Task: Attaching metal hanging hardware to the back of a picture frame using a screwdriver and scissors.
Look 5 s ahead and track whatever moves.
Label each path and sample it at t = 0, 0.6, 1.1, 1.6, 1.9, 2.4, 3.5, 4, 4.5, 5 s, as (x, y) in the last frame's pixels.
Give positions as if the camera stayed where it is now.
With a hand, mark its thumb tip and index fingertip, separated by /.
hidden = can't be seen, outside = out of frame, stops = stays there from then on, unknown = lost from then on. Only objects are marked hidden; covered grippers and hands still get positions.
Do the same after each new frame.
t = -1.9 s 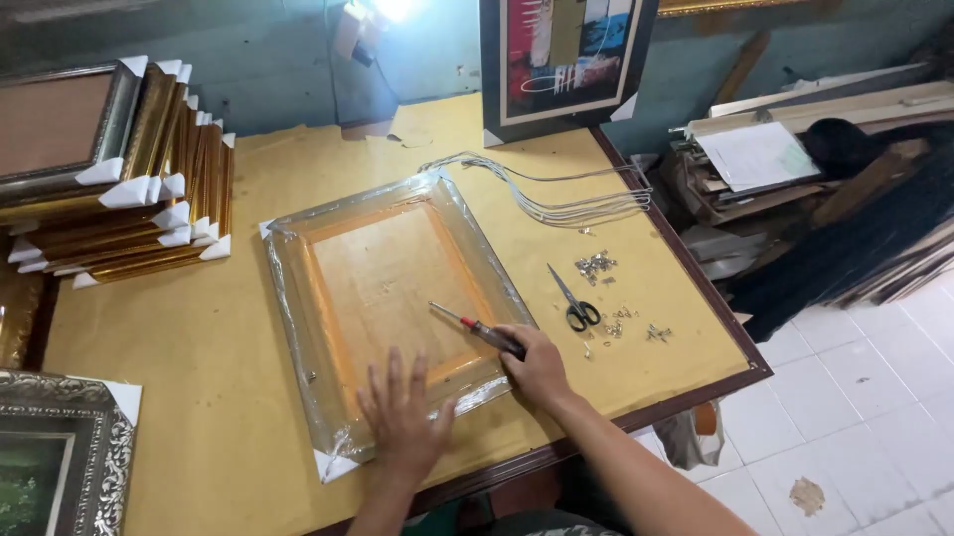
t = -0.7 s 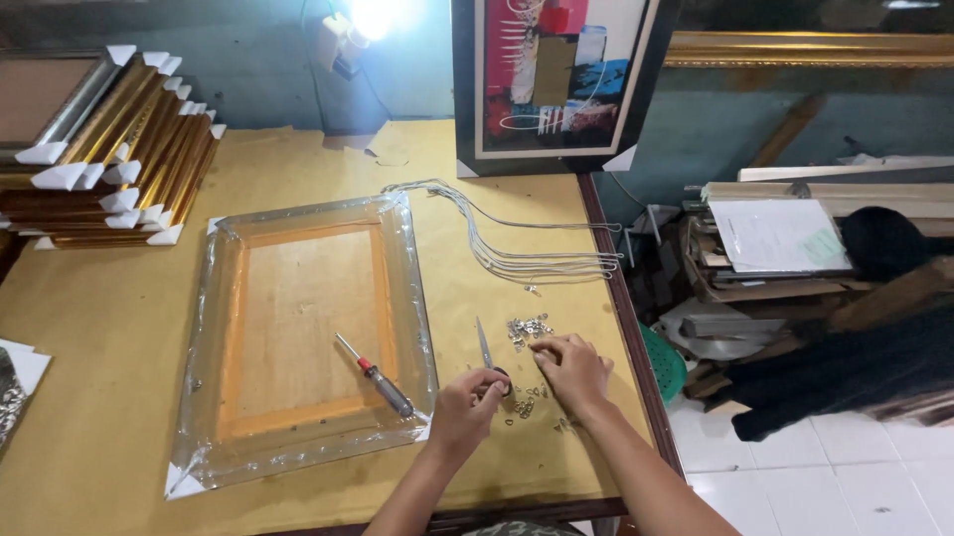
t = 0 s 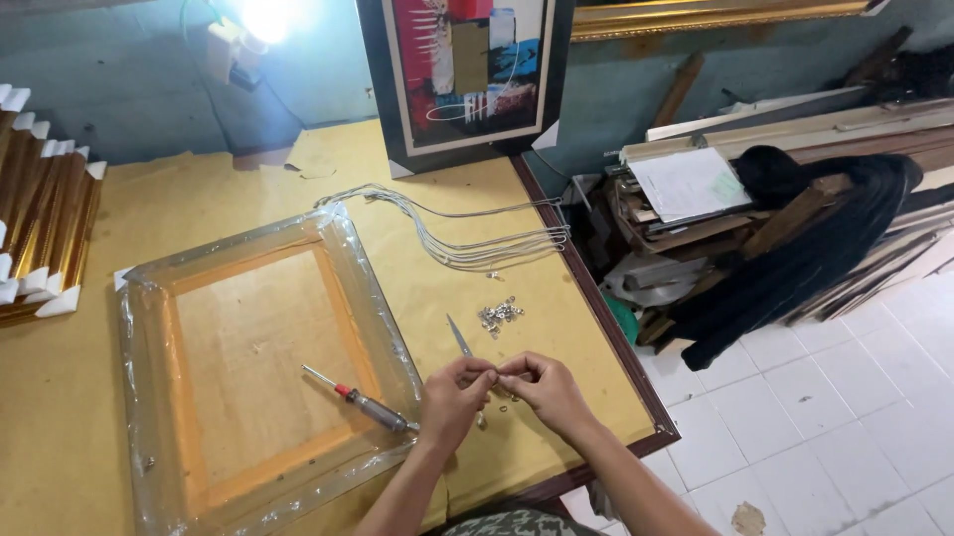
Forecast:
small metal hanger clip: (495, 374) (479, 366) (473, 360) (495, 344) (486, 344) (481, 346) (489, 348) stops
left hand: (494, 372)/(496, 374) (477, 371)/(473, 363) (468, 370)/(468, 360) (490, 349)/(482, 333) (486, 350)/(484, 341) (477, 352)/(478, 344) (489, 355)/(483, 349) (484, 355)/(477, 347) (485, 357)/(482, 351) (487, 361)/(481, 355)
right hand: (498, 379)/(497, 377) (516, 312)/(519, 299) (525, 319)/(524, 314) (506, 340)/(499, 322) (496, 354)/(486, 337) (491, 355)/(482, 336) (496, 351)/(496, 342) stops

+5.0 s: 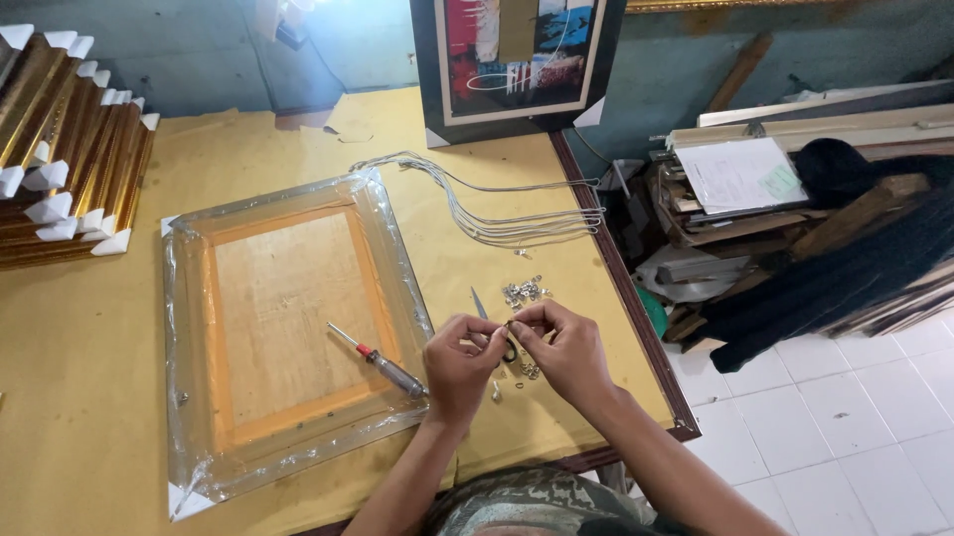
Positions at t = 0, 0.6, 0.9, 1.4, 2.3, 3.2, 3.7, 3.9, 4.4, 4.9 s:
small metal hanger clip: (507, 325) (509, 324) (518, 321) (522, 325) (497, 336) (478, 340) (522, 325) (532, 327) (523, 329) (508, 328)
left hand: (503, 334)/(498, 328) (506, 333)/(502, 332) (516, 328)/(517, 324) (517, 327)/(514, 325) (496, 340)/(498, 345) (471, 342)/(472, 355) (516, 330)/(515, 327) (524, 333)/(524, 333) (517, 334)/(516, 333) (508, 334)/(500, 330)
right hand: (514, 328)/(516, 321) (517, 328)/(517, 323) (528, 323)/(531, 325) (525, 331)/(532, 337) (553, 301)/(552, 296) (552, 274)/(539, 272) (543, 312)/(540, 287) (546, 328)/(540, 299) (535, 333)/(524, 303) (522, 337)/(509, 305)

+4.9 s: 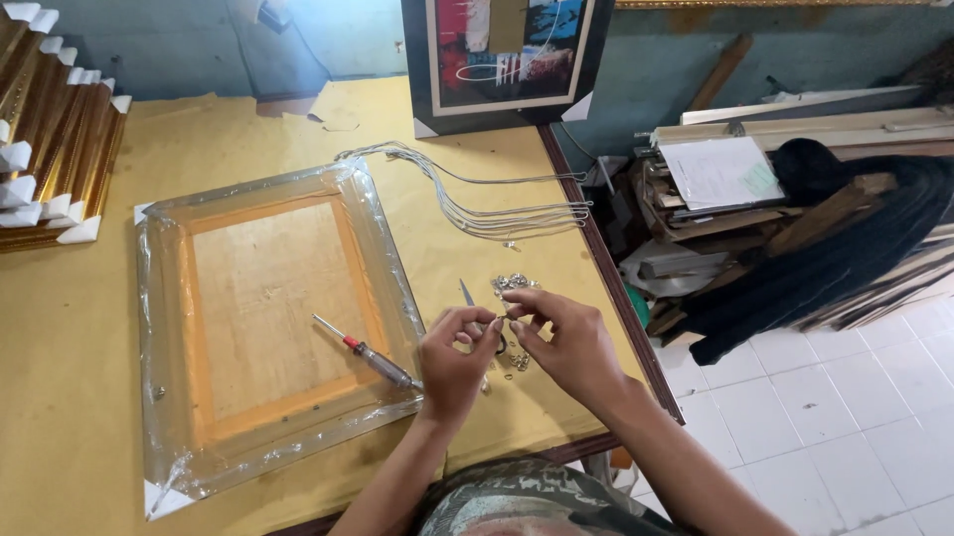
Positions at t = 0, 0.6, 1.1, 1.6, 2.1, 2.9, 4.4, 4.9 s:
small metal hanger clip: (501, 317) (505, 320) (503, 319) (500, 343) (534, 369) (504, 330) stops
left hand: (501, 323)/(493, 319) (498, 320)/(501, 317) (494, 321)/(494, 318) (496, 349)/(498, 342) (527, 371)/(526, 366) (495, 335)/(497, 331) stops
right hand: (515, 326)/(502, 293) (518, 335)/(511, 302) (533, 308)/(533, 288) (539, 304)/(532, 288) (558, 403)/(541, 391) (521, 331)/(511, 318) (524, 335)/(513, 321) (519, 345)/(510, 317)

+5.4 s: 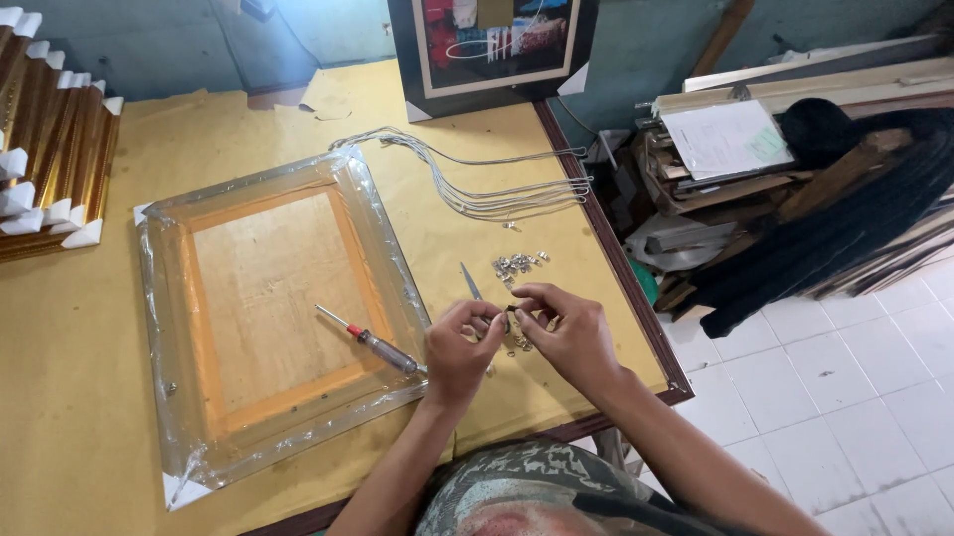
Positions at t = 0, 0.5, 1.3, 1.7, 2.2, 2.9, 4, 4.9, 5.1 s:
small metal hanger clip: (508, 310) (507, 313) (511, 315) (496, 320) (485, 313) (487, 307) (490, 310) (506, 321) (506, 320)
left hand: (504, 316)/(501, 313) (505, 321)/(501, 319) (511, 322)/(510, 320) (493, 325)/(493, 330) (482, 317)/(485, 322) (484, 315)/(484, 319) (485, 317)/(487, 321) (504, 327)/(506, 328) (503, 329)/(505, 330)
right hand: (518, 314)/(515, 293) (515, 318)/(511, 298) (520, 315)/(525, 321) (510, 320)/(517, 329) (508, 354)/(513, 354) (507, 354)/(517, 356) (509, 351)/(518, 356) (523, 325)/(516, 309) (523, 327)/(518, 311)

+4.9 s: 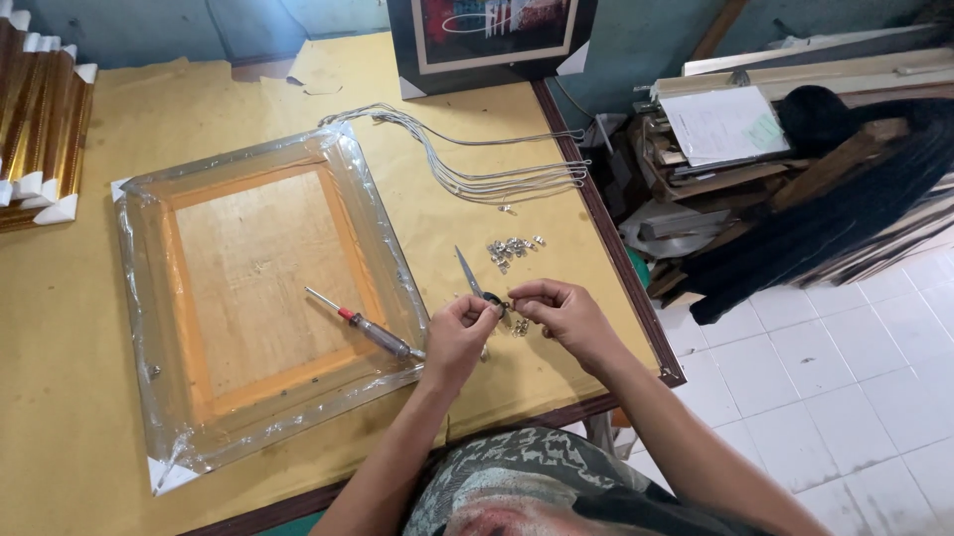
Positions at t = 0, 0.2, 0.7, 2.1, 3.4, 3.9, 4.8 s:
right hand: (519, 309)/(512, 294) (519, 312)/(514, 295) (515, 306)/(506, 292) (504, 307)/(504, 288) (525, 310)/(525, 305) (527, 302)/(531, 304) (523, 291)/(516, 278)

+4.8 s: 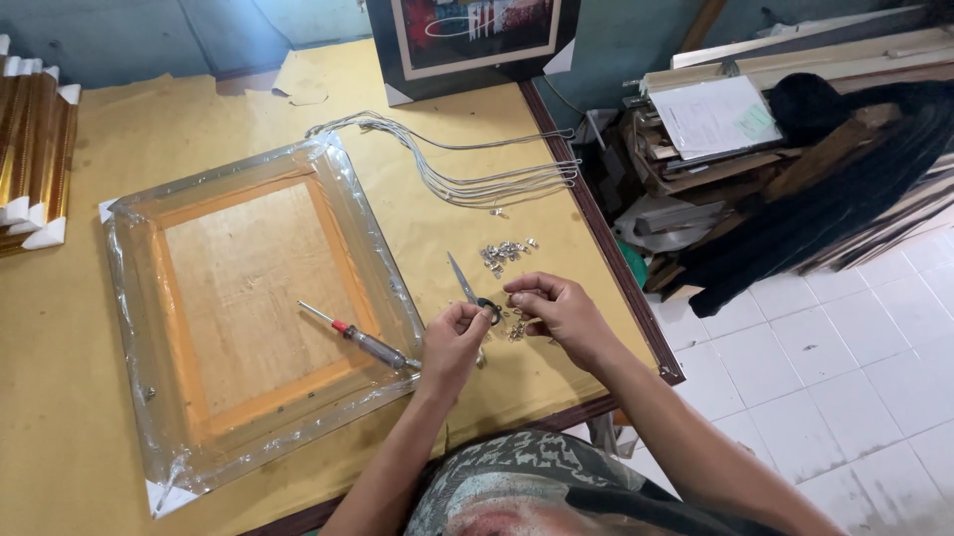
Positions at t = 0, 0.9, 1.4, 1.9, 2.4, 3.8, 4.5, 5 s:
small metal hanger ring: (507, 295) (502, 306) (503, 312) stops
right hand: (514, 299)/(507, 286) (508, 310)/(504, 299) (509, 317)/(500, 303) (502, 325)/(496, 303) (501, 325)/(500, 308) (501, 317)/(501, 299) (501, 320)/(501, 296) (496, 328)/(495, 307)

